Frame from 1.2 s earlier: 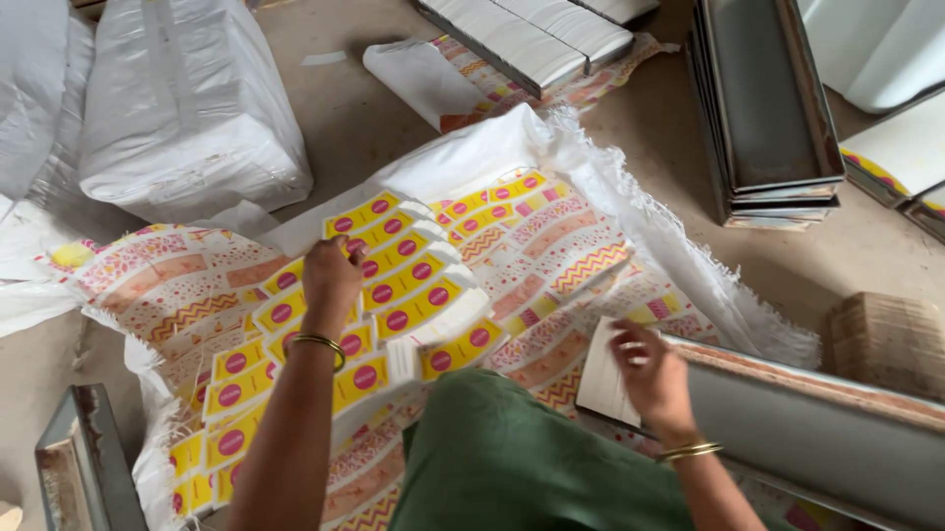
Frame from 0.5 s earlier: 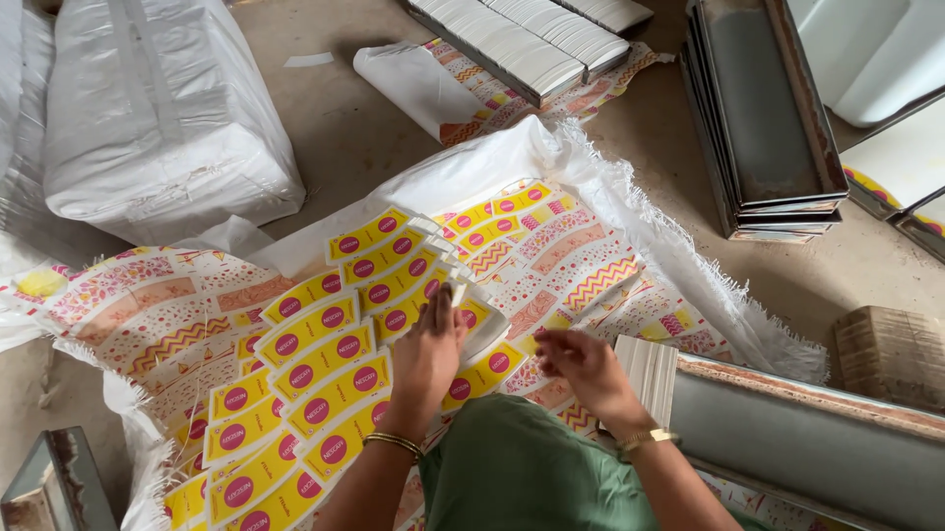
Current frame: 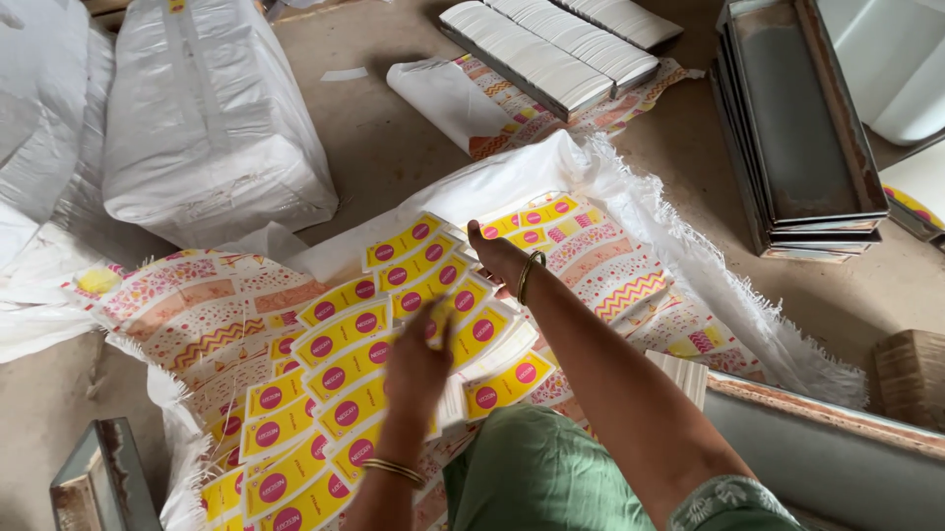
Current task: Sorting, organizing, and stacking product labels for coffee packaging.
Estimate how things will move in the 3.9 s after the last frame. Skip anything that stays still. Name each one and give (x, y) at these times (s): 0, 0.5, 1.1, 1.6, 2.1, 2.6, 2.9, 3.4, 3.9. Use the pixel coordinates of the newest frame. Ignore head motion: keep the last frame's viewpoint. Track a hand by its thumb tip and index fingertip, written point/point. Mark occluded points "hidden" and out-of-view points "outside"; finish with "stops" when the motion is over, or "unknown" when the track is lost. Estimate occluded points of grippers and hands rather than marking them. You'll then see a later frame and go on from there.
left hand: (445, 319)/(436, 296) (390, 312)/(362, 294) (392, 315)/(368, 298) (392, 317)/(377, 300) (502, 321)/(479, 295) (416, 342)/(415, 361) (463, 352)/(454, 337) (367, 326)/(346, 301) (366, 324)/(346, 297)
right hand: (470, 224)/(474, 254) (454, 217)/(454, 260) (460, 267)/(468, 270) (503, 291)/(504, 291) (519, 283)/(506, 292) (514, 256)/(496, 256) (465, 203)/(441, 233) (420, 234)/(449, 228) (427, 245)/(451, 241)

